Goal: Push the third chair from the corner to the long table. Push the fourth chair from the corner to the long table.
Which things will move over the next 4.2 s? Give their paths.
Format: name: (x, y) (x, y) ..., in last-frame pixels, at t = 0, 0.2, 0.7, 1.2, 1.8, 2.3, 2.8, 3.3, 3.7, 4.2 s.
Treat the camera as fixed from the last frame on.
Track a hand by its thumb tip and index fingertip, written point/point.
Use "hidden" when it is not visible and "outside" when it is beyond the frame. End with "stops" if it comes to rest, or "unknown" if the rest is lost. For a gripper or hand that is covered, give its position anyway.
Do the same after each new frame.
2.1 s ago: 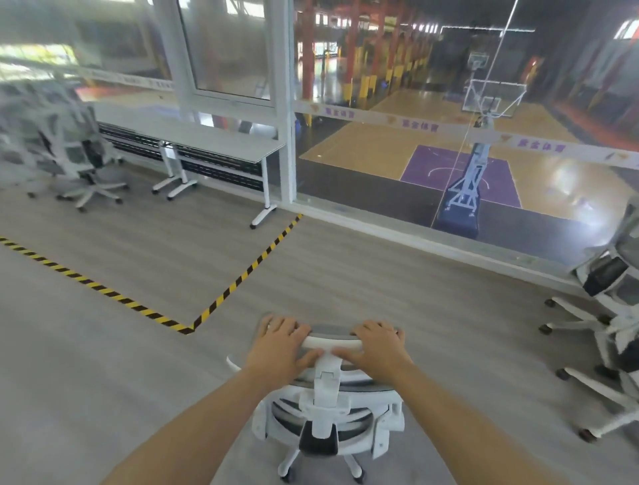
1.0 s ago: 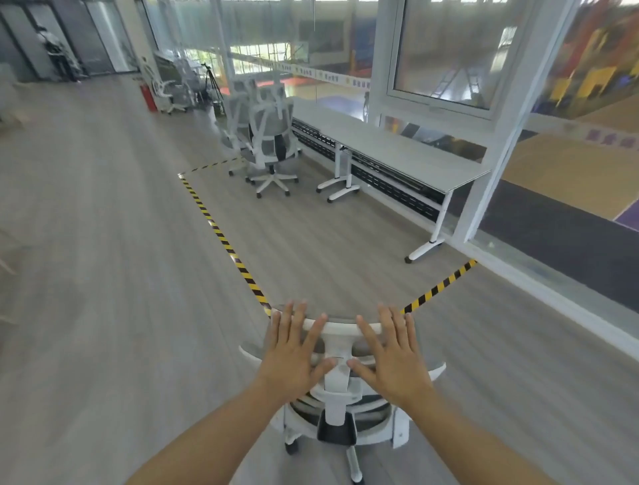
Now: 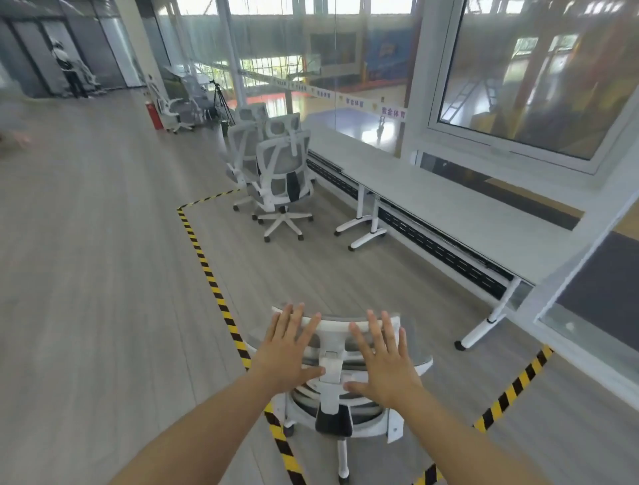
white office chair with grey mesh: (335, 392) (329, 321) (311, 224) (315, 178) (313, 153) (312, 149) (320, 146) hidden hidden hidden
left hand: (325, 367)/(315, 313) (323, 309)/(314, 265) (316, 217)/(307, 192) (315, 171)/(307, 158) (316, 148)/(308, 135) (321, 145)/(317, 132) (380, 150)/(384, 146) (510, 182)/(520, 178) outside outside
right hand: (345, 384)/(356, 324) (339, 319)/(348, 271) (324, 222)/(331, 198) (321, 177)/(324, 161) (324, 153)/(323, 139) (332, 147)/(331, 133) (395, 148)/(400, 140) (536, 197)/(554, 189) outside outside

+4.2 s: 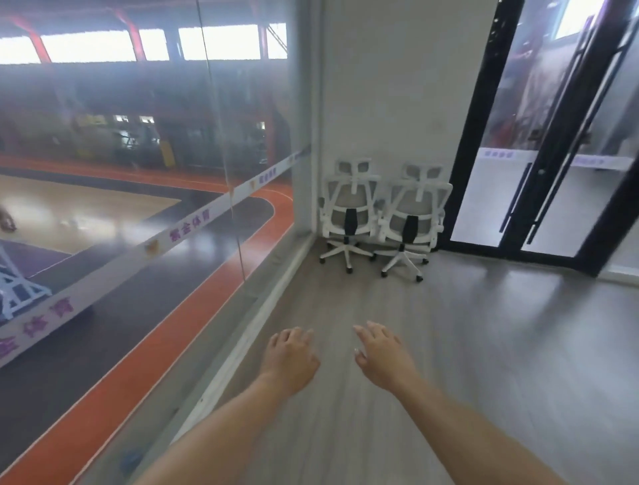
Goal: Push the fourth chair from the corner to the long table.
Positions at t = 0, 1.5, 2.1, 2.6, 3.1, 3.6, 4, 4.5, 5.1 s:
white office chair with grey mesh: (411, 218) (411, 218) (411, 218) (413, 218) (418, 221) (432, 229) (440, 239) (460, 257) (501, 289)
left hand: (315, 354)/(311, 330) (443, 169)/(441, 166) (426, 161)/(423, 161) (422, 167)/(420, 164) (433, 167)/(426, 169) (451, 176)/(447, 174) (463, 184)/(459, 182) (497, 195)/(488, 196) (560, 221)/(549, 224)
right hand: (357, 348)/(358, 325) (458, 169)/(458, 165) (441, 162)/(439, 160) (429, 166)/(428, 164) (438, 167)/(435, 170) (459, 175)/(456, 174) (472, 181)/(467, 181) (497, 192)/(492, 192) (561, 212)/(540, 213)

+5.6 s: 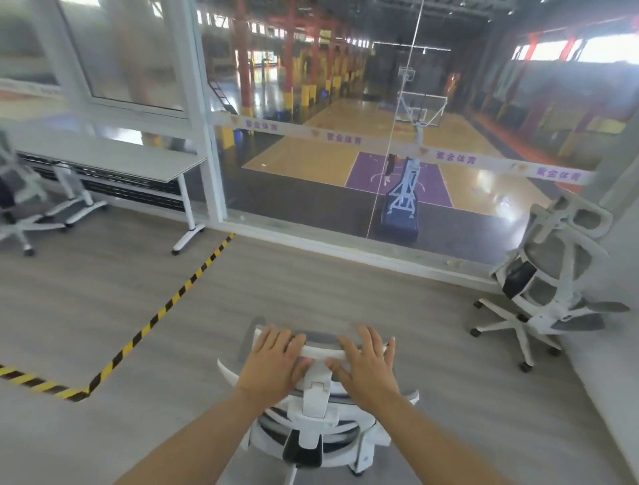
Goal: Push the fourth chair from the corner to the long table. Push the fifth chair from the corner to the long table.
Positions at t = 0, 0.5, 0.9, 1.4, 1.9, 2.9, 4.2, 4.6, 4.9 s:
white office chair with grey mesh: (313, 418) (211, 358) (153, 298) (72, 254) (27, 209) (4, 150) (13, 127) stops
left hand: (309, 356)/(300, 341) (206, 327)/(195, 300) (140, 282)/(125, 264) (59, 239)/(45, 225) (17, 200)/(7, 186) (1, 147)/outside (19, 130)/(13, 124) (46, 121)/(51, 122) (92, 127)/(98, 129)
right hand: (331, 357)/(338, 336) (222, 300)/(229, 291) (151, 254)/(156, 255) (73, 219)/(80, 220) (32, 183)/(35, 182) (12, 143)/(11, 135) (34, 123)/(22, 114) (67, 121)/(71, 119) (107, 127)/(116, 126)

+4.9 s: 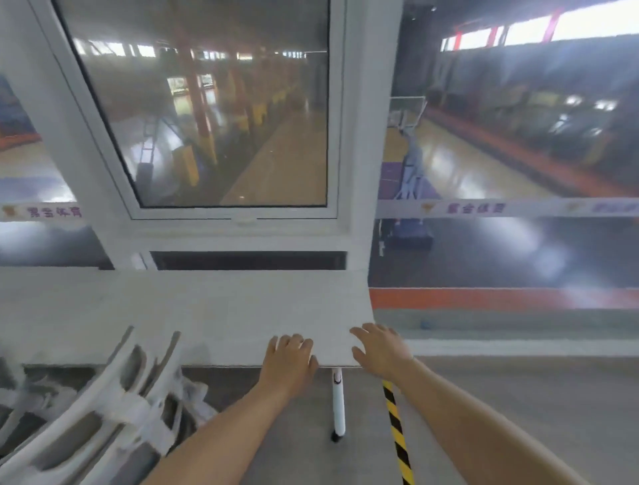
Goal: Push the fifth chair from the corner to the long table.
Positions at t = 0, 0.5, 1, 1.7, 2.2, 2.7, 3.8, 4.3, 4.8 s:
left hand: (312, 357)/(308, 344) (636, 399)/(614, 388) outside outside outside outside outside outside outside
right hand: (355, 346)/(354, 327) outside outside outside outside outside outside outside outside

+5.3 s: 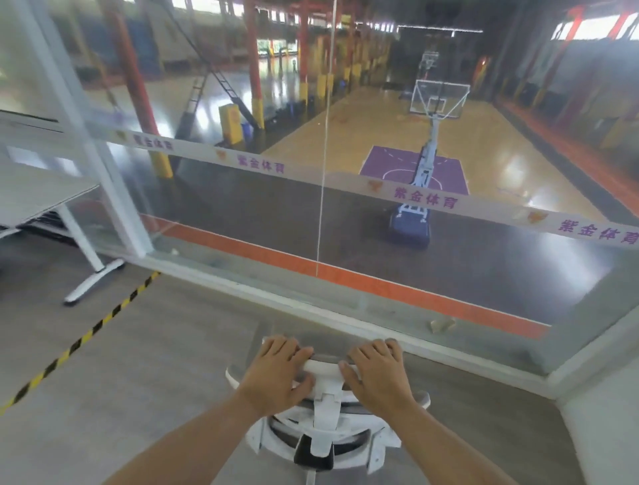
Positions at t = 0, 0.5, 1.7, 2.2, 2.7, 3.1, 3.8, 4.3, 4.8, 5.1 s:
white office chair with grey mesh: (321, 425) (170, 449) outside outside outside outside outside outside outside outside
left hand: (312, 375)/(309, 355) (64, 425)/(66, 392) outside outside outside outside outside outside outside outside
right hand: (345, 358)/(352, 363) (89, 390)/(129, 388) outside outside outside outside outside outside outside outside

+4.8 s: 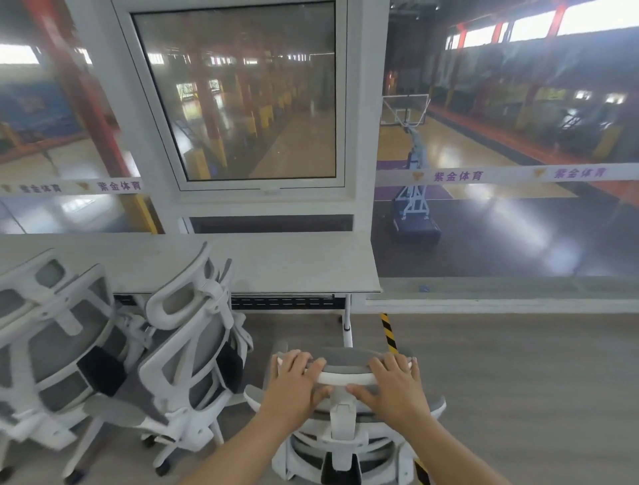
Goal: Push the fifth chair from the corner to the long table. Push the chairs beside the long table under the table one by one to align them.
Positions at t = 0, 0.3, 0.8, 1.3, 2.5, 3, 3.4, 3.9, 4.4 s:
white office chair with grey mesh: (58, 345) (58, 345) (58, 345) (58, 345) (58, 345) (58, 345) (58, 345) (42, 364) (73, 360)
white office chair with grey mesh: (195, 365) (195, 365) (195, 365) (195, 365) (219, 375) (191, 406) (190, 403) (204, 381) (204, 381)
white office chair with grey mesh: (341, 438) (346, 436) (355, 417) (359, 393) stops
left hand: (331, 385)/(321, 359) (324, 383)/(324, 360) (337, 356)/(338, 338) (292, 313)/(290, 299) (174, 312)/(177, 301) (110, 346)/(125, 324) (73, 349)/(97, 325) outside (16, 282)/(8, 270)
right hand: (349, 383)/(367, 368) (349, 383)/(354, 362) (361, 353)/(367, 337) (324, 304)/(329, 298) (193, 315)/(207, 292) (135, 342)/(142, 323) (90, 340)/(127, 325) outside/(23, 297) (24, 270)/(40, 259)

